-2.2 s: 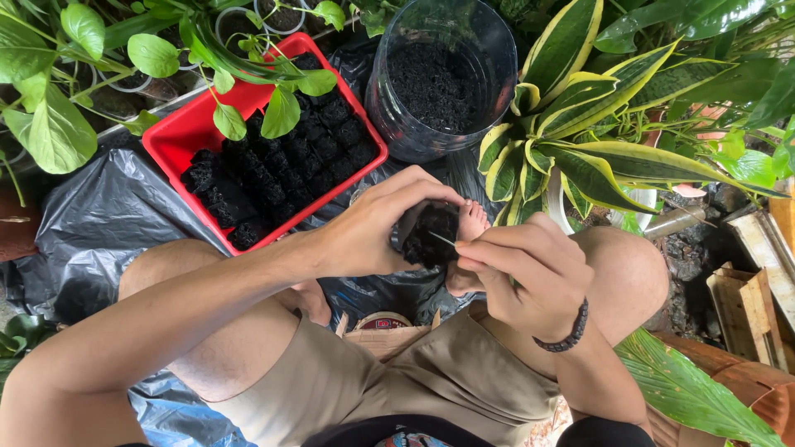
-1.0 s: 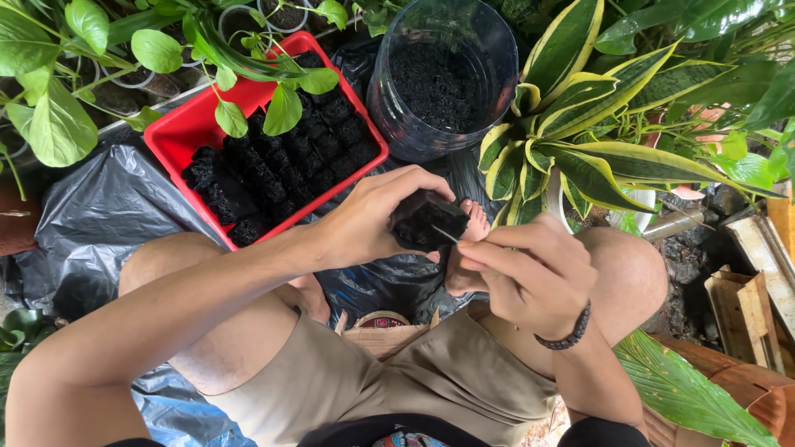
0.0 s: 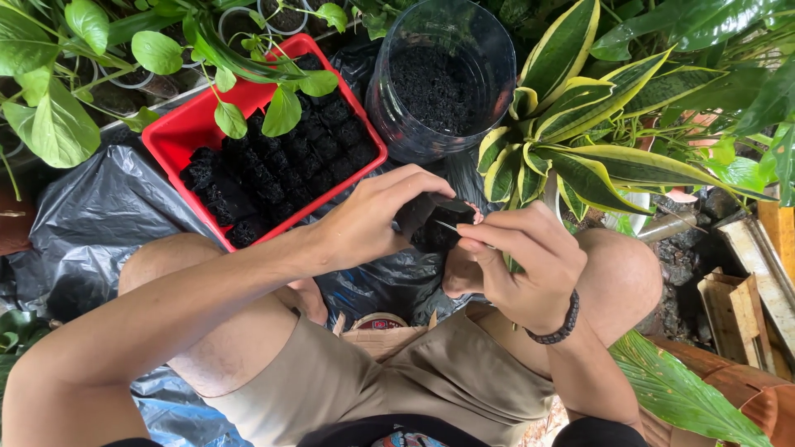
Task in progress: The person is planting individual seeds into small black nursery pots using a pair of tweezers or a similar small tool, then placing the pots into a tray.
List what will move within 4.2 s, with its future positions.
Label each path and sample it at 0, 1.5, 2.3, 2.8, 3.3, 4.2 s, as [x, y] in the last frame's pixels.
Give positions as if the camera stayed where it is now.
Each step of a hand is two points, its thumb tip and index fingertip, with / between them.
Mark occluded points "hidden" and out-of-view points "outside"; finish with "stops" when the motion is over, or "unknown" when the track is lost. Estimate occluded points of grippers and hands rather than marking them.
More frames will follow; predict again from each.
small black soil-filled nursery pot: [434, 221] [362, 156] [328, 158] [326, 159] [329, 160] [335, 157]
metal tweezers: [453, 228] [436, 218] [385, 221] [374, 216] [374, 217] [386, 217]
left hand: [408, 231]/[452, 191] [378, 186]/[371, 134] [349, 179]/[321, 144] [346, 175]/[320, 146] [349, 180]/[318, 137] [353, 175]/[328, 143]
right hand: [471, 226]/[462, 230] [439, 221]/[427, 219] [388, 223]/[389, 222] [376, 214]/[374, 211] [374, 219]/[371, 214] [383, 223]/[385, 221]

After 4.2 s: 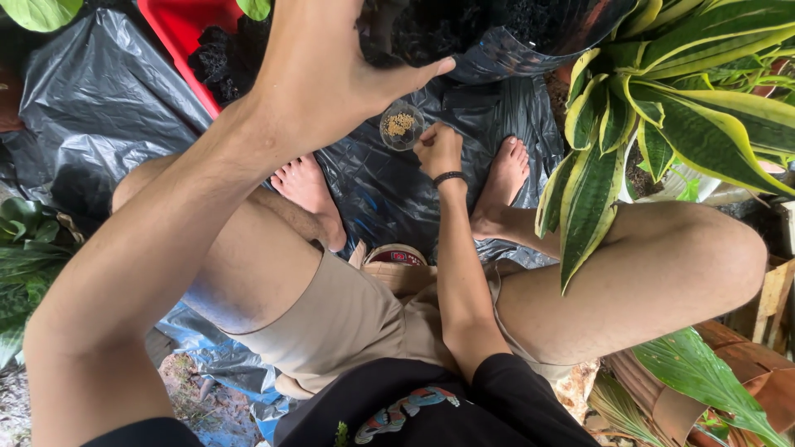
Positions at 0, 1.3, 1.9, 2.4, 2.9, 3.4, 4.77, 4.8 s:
metal tweezers: [424, 138] [406, 127] [405, 126] [404, 130] stops
left hand: [432, 62]/[409, 2] [439, 77]/[418, 3] [437, 78]/outside [433, 78]/outside [432, 75]/outside [431, 74]/outside [430, 71]/outside [430, 69]/outside
right hand: [419, 144]/[422, 142] [408, 131]/[410, 125] [406, 132]/[406, 124] [404, 134]/[402, 125] stops

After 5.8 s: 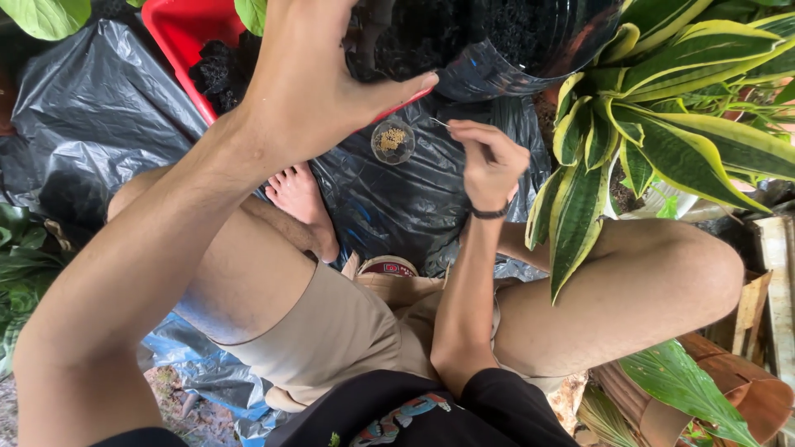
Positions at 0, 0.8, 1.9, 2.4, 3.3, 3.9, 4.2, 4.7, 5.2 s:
small black soil-filled nursery pot: [404, 35] [514, 124] [546, 151] [543, 161] [540, 164] [540, 164] [539, 164] [538, 157] [545, 152]
metal tweezers: [447, 125] [605, 149] [606, 174] [568, 192] [574, 184] [577, 183] [562, 188] [622, 193] [706, 193]
left hand: [420, 74]/outside [483, 158]/[544, 86] [497, 181]/[576, 110] [494, 176]/[578, 118] [489, 179]/[578, 120] [485, 177]/[579, 119] [480, 183]/[579, 122] [518, 192]/[562, 113] [508, 191]/[575, 115]
right hand: [462, 137]/[456, 133] [654, 166]/[665, 188] [633, 186]/[636, 208] [600, 196]/[592, 208] [601, 198]/[593, 205] [605, 197]/[597, 208] [587, 205]/[582, 206] [635, 208]/[679, 205] [747, 206]/[732, 189]

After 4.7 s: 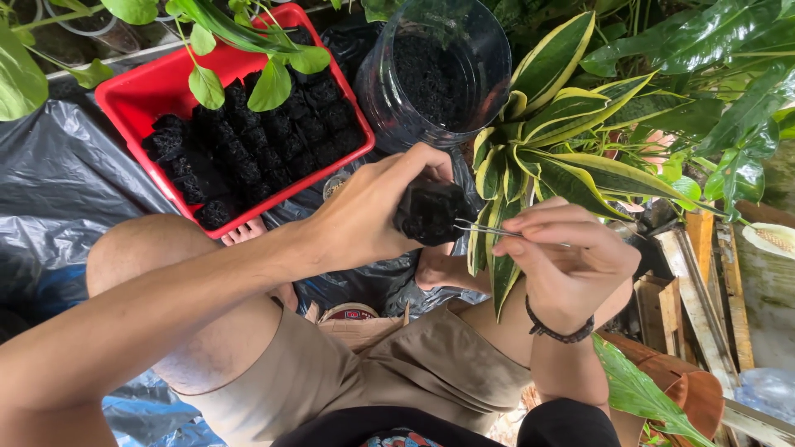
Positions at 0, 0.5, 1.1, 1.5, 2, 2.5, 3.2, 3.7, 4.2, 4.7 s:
small black soil-filled nursery pot: [434, 211] [439, 206] [440, 201] [439, 203] [430, 201] [449, 217] [442, 232] [439, 235] [438, 237] [450, 225]
metal tweezers: [494, 231] [542, 225] [539, 218] [562, 224] [522, 214] [518, 240] [480, 260] [470, 244] [460, 253] [490, 229]
left hand: [426, 238]/[442, 178] [419, 239]/[452, 179] [422, 233]/[455, 170] [414, 234]/[455, 171] [426, 241]/[441, 174] [420, 241]/[463, 187] [425, 264]/[465, 210] [432, 274]/[465, 212] [433, 277]/[467, 214] [414, 257]/[469, 195]
right hand: [506, 240]/[531, 235] [565, 231]/[558, 220] [562, 223]/[575, 219] [615, 212]/[595, 183] [524, 219]/[516, 212] [524, 243]/[539, 232] [474, 267]/[485, 265] [472, 248]/[478, 246] [468, 256]/[473, 256] [485, 236]/[499, 230]

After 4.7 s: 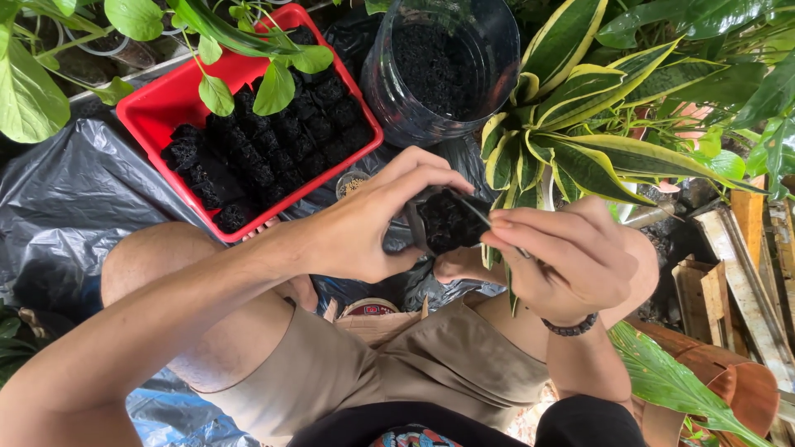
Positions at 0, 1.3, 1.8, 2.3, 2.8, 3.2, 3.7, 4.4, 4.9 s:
small black soil-filled nursery pot: [447, 220] [440, 205] [443, 205] [439, 200] [436, 195] [438, 198] [437, 203] [431, 209] [430, 205]
metal tweezers: [488, 222] [477, 225] [488, 218] [495, 219] [485, 212] [494, 210] [484, 221] [487, 229] [526, 205]
left hand: [413, 253]/[465, 188] [417, 234]/[453, 170] [415, 234]/[459, 168] [416, 228]/[454, 162] [420, 225]/[444, 158] [429, 234]/[453, 156] [419, 231]/[443, 171] [420, 238]/[450, 177] [421, 229]/[449, 167]
right hand: [485, 230]/[497, 223] [499, 222]/[486, 224] [478, 223]/[494, 217] [490, 222]/[503, 218] [492, 214]/[490, 218] [491, 211]/[505, 208] [479, 225]/[493, 218] [481, 238]/[493, 233] [541, 206]/[548, 198]

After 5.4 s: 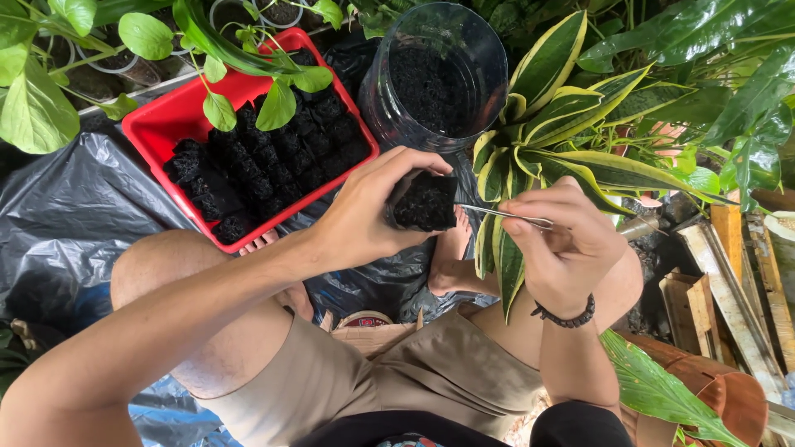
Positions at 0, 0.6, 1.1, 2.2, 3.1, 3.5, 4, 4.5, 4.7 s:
small black soil-filled nursery pot: [422, 201] [228, 81] [134, 127] [163, 143] [165, 159] stops
metal tweezers: [504, 215] [512, 212] [494, 212] [495, 203] [499, 201] [498, 200] [509, 201] [526, 198] [532, 202]
left hand: [426, 233]/[444, 170] [258, 123]/[212, 58] [169, 151]/[115, 103] [173, 137]/[150, 130] [145, 130]/[158, 138] [153, 141]/[161, 146] [196, 139]/[174, 126] [292, 160]/[288, 145] [300, 170]/[287, 139]
right hand: [503, 221]/[512, 210] [512, 206]/[514, 197] [478, 208]/[482, 198] [479, 198]/[482, 187] [481, 196]/[486, 185] [486, 197]/[487, 185] [503, 198]/[499, 191] [523, 194]/[523, 189] [525, 197]/[524, 192]

